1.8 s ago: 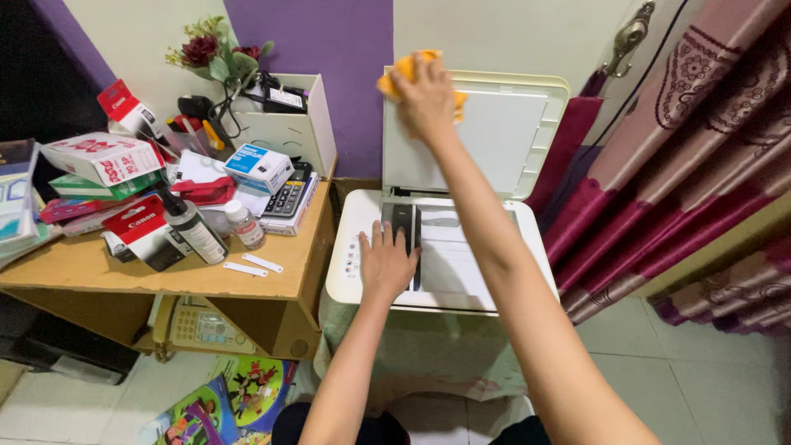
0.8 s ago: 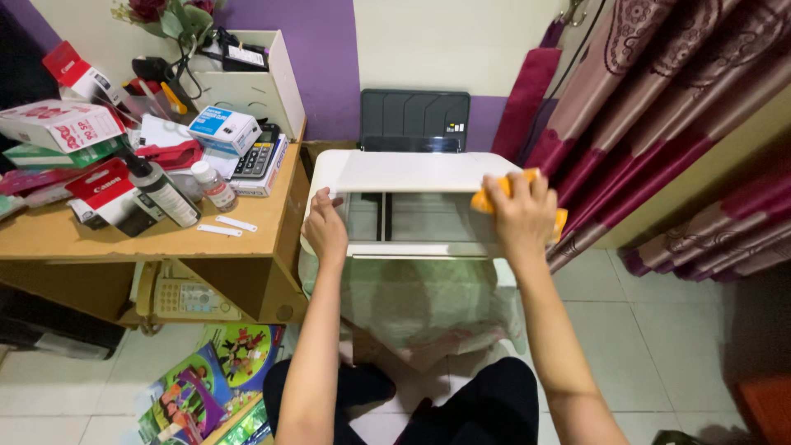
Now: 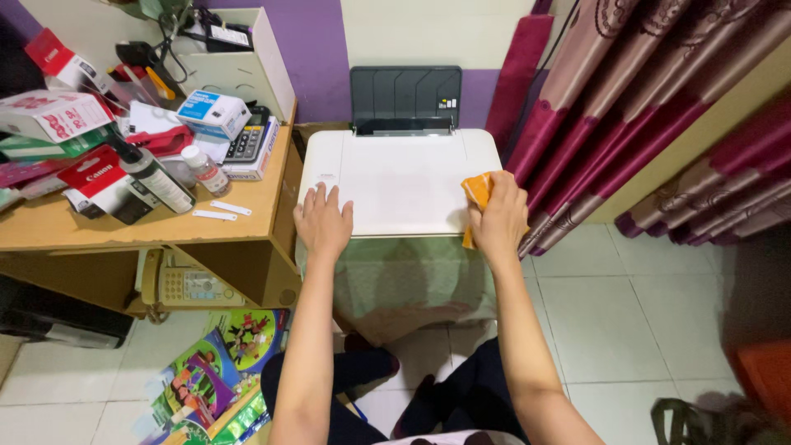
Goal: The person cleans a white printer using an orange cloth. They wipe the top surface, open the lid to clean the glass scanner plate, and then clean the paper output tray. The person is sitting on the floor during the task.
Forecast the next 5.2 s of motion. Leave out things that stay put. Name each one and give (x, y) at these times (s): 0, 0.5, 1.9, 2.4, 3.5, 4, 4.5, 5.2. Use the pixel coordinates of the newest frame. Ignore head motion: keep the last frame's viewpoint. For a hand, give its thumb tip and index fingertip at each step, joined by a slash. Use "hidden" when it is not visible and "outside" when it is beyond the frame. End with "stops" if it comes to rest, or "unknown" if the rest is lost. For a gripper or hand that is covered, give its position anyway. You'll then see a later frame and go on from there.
orange cloth: (482, 201) (369, 185) (476, 151) (467, 145) (456, 213) (493, 184) (437, 159) (332, 144)
left hand: (349, 206)/(334, 188) (339, 208)/(321, 189) (399, 194)/(377, 173) (399, 195)/(376, 175) (384, 211)/(370, 192) (332, 203)/(306, 184) (321, 196)/(293, 188) (304, 206)/(286, 185)
right hand: (472, 200)/(491, 173) (344, 192)/(347, 175) (453, 149)/(463, 135) (458, 138)/(467, 127) (425, 217)/(441, 191) (462, 191)/(477, 165) (404, 165)/(421, 141) (305, 152)/(307, 130)

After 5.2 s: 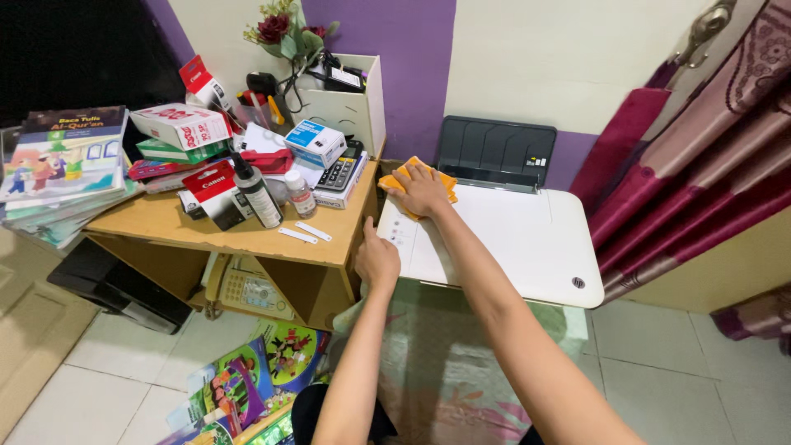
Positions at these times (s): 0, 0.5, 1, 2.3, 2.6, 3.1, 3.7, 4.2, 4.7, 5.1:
orange cloth: (415, 185) (402, 215) (414, 177) (431, 262) (483, 272) (575, 301) (481, 285) (591, 297) (570, 248) (564, 214)
left hand: (381, 241)/(368, 219) (378, 238)/(359, 217) (371, 233)/(357, 213) (408, 238)/(402, 228) (443, 248)/(439, 236) (441, 256)/(426, 235) (435, 255)/(423, 234) (516, 271)/(503, 247) (538, 272)/(521, 241) (539, 271)/(523, 239)
right hand: (389, 190)/(393, 169) (382, 231)/(378, 205) (375, 175)/(390, 168) (388, 278)/(386, 246) (467, 284)/(456, 258) (561, 310)/(550, 287) (470, 297)/(453, 279) (585, 315)/(577, 285) (562, 237)/(570, 219) (565, 190)/(554, 191)

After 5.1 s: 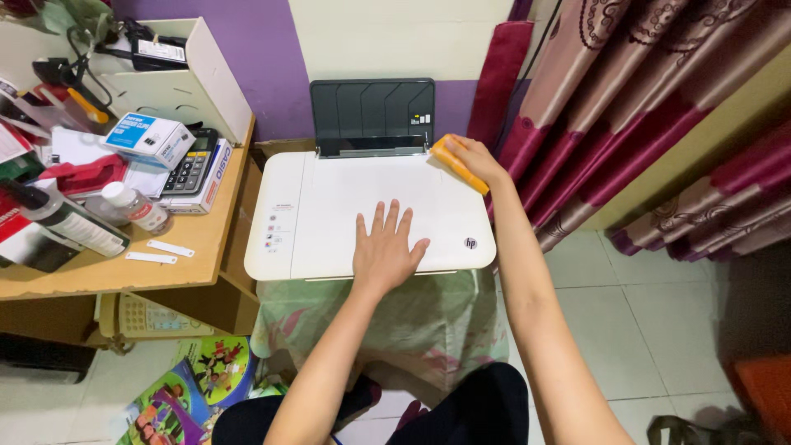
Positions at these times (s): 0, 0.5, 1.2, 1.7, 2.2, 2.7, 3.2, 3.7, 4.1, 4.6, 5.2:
orange cloth: (456, 166) (483, 199) (490, 248) (437, 273) (388, 273) (385, 269) (327, 271) (363, 270) (264, 265) (243, 251) (235, 257)
left hand: (425, 241)/(406, 209) (424, 242)/(406, 209) (425, 247)/(407, 214) (419, 268)/(419, 251) (414, 287)/(402, 273) (395, 266)/(369, 268) (302, 276)/(309, 257) (335, 275)/(345, 251) (231, 276)/(249, 240) (210, 241)/(237, 215) (241, 257)/(230, 232)
right hand: (451, 141)/(445, 143) (487, 197)/(461, 193) (501, 231)/(478, 213) (433, 274)/(449, 264) (419, 275)/(423, 277) (376, 243)/(378, 212) (374, 246)/(378, 213) (355, 242)/(357, 212) (354, 244)/(353, 215) (348, 247)/(346, 218) (350, 249)/(348, 219)

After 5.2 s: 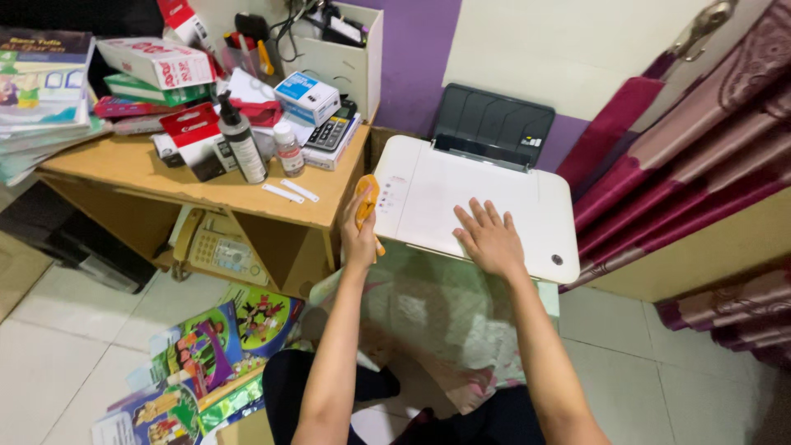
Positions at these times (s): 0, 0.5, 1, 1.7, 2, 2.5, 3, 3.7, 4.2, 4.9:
orange cloth: (367, 208) (489, 210) (528, 247) (499, 322) (495, 325) (487, 342) (483, 363) (495, 318) (454, 285) (498, 286)
white paper output tray: hidden hidden (458, 255) (481, 269) (474, 279) (469, 286) (466, 297) (462, 291) stops
left hand: (373, 209)/(370, 187) (494, 213)/(490, 193) (429, 253)/(432, 245) (427, 266)/(426, 249) (418, 271)/(424, 262) (416, 286)/(422, 279) (413, 305)/(421, 297) (420, 281)/(402, 259) (414, 287)/(410, 273) (413, 288)/(410, 282)
right hand: (457, 232)/(459, 208) (500, 226)/(515, 184) (537, 240)/(548, 206) (483, 302)/(517, 274) (484, 299)/(502, 281) (491, 319)/(495, 299) (486, 336)/(491, 315) (468, 309)/(487, 289) (449, 262)/(454, 263) (476, 271)/(490, 258)

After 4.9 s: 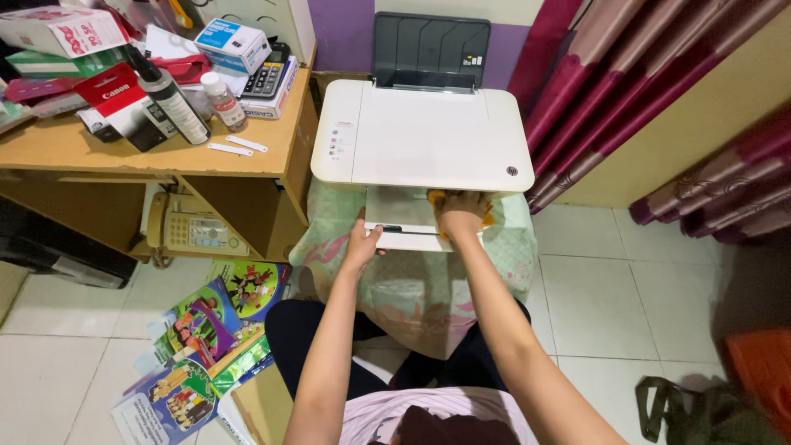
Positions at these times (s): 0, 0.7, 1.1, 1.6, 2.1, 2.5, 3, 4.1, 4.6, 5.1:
orange cloth: (461, 209) (463, 235) (444, 244) (457, 251) (489, 251) (488, 253) (485, 253) (481, 262) (476, 271) (435, 241)
dark grey tray extender flap: (395, 229) (395, 229) (395, 229) (395, 229) (410, 239) (420, 248) (415, 254) (447, 276) (447, 284) (447, 284)
left hand: (381, 226)/(378, 221) (373, 236)/(370, 217) (372, 237)/(371, 215) (377, 238)/(367, 215) (382, 240)/(385, 227) (388, 250)/(387, 237) (387, 253)/(385, 249) (427, 267)/(421, 263) (402, 245)/(408, 251) (402, 237)/(419, 231)
right hand: (438, 198)/(450, 184) (446, 246)/(437, 230) (428, 253)/(422, 238) (441, 262)/(434, 248) (475, 265)/(470, 239) (477, 264)/(470, 240) (476, 262)/(471, 238) (488, 256)/(480, 233) (484, 277)/(472, 255) (434, 254)/(417, 248)

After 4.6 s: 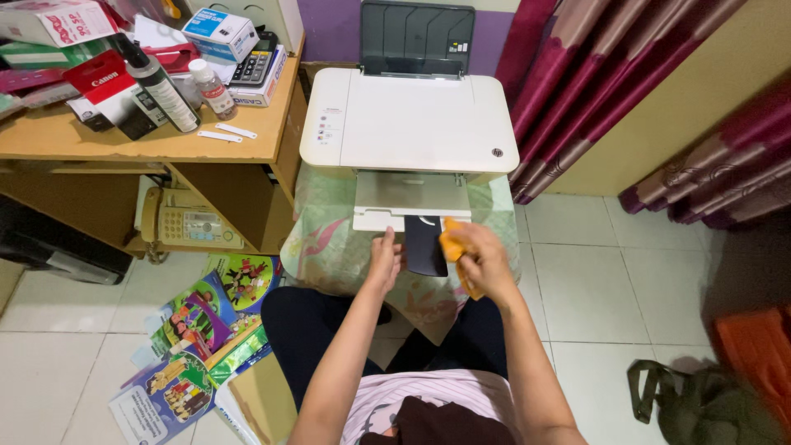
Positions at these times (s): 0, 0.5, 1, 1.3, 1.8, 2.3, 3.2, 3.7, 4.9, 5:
orange cloth: (459, 250) (420, 222) (439, 219) (436, 212) (417, 213) (430, 210) (397, 212) (400, 242) (361, 237) (377, 231)
left hand: (389, 229)/(395, 236) (388, 221)/(406, 216) (390, 221)/(403, 223) (386, 218)/(399, 222) (381, 218)/(405, 215) (374, 218)/(406, 216) (358, 221)/(395, 218) (386, 240)/(383, 198) (330, 233)/(336, 219) (344, 225)/(356, 205)
right hand: (466, 256)/(454, 234) (418, 236)/(401, 230) (434, 232)/(419, 224) (427, 227)/(411, 221) (411, 227)/(398, 220) (420, 225)/(407, 217) (386, 225)/(375, 214) (389, 213)/(386, 200) (417, 198)/(414, 190) (410, 199)/(411, 179)

